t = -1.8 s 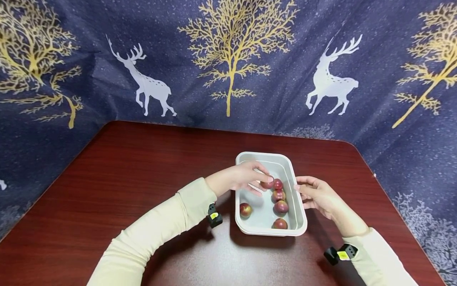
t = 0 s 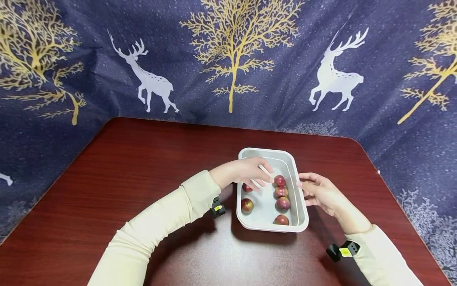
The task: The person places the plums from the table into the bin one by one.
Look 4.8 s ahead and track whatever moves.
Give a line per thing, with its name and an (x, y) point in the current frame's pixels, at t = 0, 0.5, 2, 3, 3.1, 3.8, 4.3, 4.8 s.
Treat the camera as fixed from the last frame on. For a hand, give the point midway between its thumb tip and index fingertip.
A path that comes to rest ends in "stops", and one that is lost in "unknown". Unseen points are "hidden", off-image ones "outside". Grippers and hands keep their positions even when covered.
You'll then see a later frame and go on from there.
left hand: (271, 178) (261, 171) (213, 167) (203, 174) (204, 175) (205, 177) (203, 176) (205, 170)

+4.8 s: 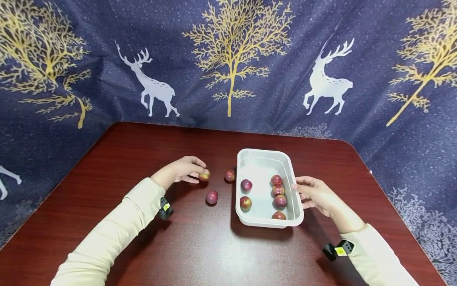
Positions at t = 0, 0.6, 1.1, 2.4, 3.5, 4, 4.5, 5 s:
yellow and red plum: (204, 175) (212, 167) (222, 161) (255, 162) (266, 182) (265, 192) stops
left hand: (205, 170) (212, 162) (221, 155) (257, 156) (270, 177) (268, 172) (261, 161) (246, 154)

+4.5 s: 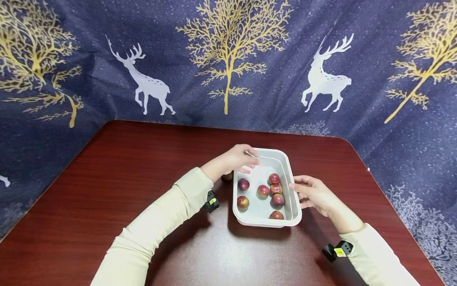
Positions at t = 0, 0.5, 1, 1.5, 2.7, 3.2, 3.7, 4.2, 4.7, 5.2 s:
red plum with yellow patch: (227, 176) (227, 176) (227, 176) (227, 176) (228, 175) (228, 177) (226, 174) (224, 170) (222, 164) (230, 157)
left hand: (258, 160) (243, 153) (231, 152) (226, 157) (229, 169) (230, 172) (228, 169) (225, 164) (223, 158) (230, 151)

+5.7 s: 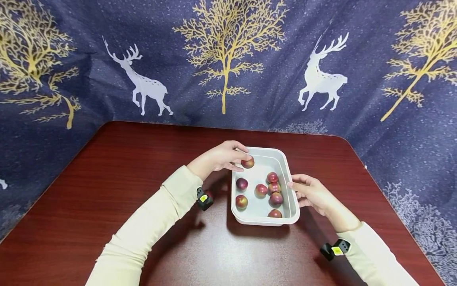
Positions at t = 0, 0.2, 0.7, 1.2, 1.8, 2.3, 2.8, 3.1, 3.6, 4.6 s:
red plum with yellow patch: (247, 162) (252, 163) (262, 173) (239, 166) stops
left hand: (249, 155) (254, 157) (263, 168) (263, 168) (262, 165) (255, 158) (239, 157) (231, 164) (218, 176) (211, 196)

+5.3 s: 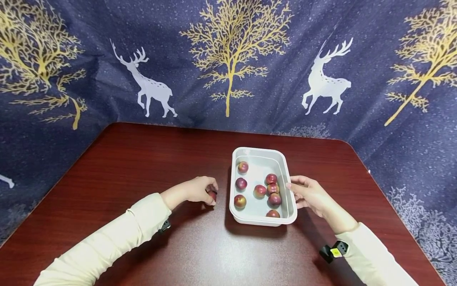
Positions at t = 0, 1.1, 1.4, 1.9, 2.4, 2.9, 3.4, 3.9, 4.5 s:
crimson plum: (211, 196) (210, 191) (212, 187) (220, 176) (231, 169) (245, 166) (251, 167) (252, 170) (253, 178)
left hand: (214, 199) (211, 186) (214, 180) (221, 170) (232, 163) (248, 161) (255, 163) (256, 166) unknown

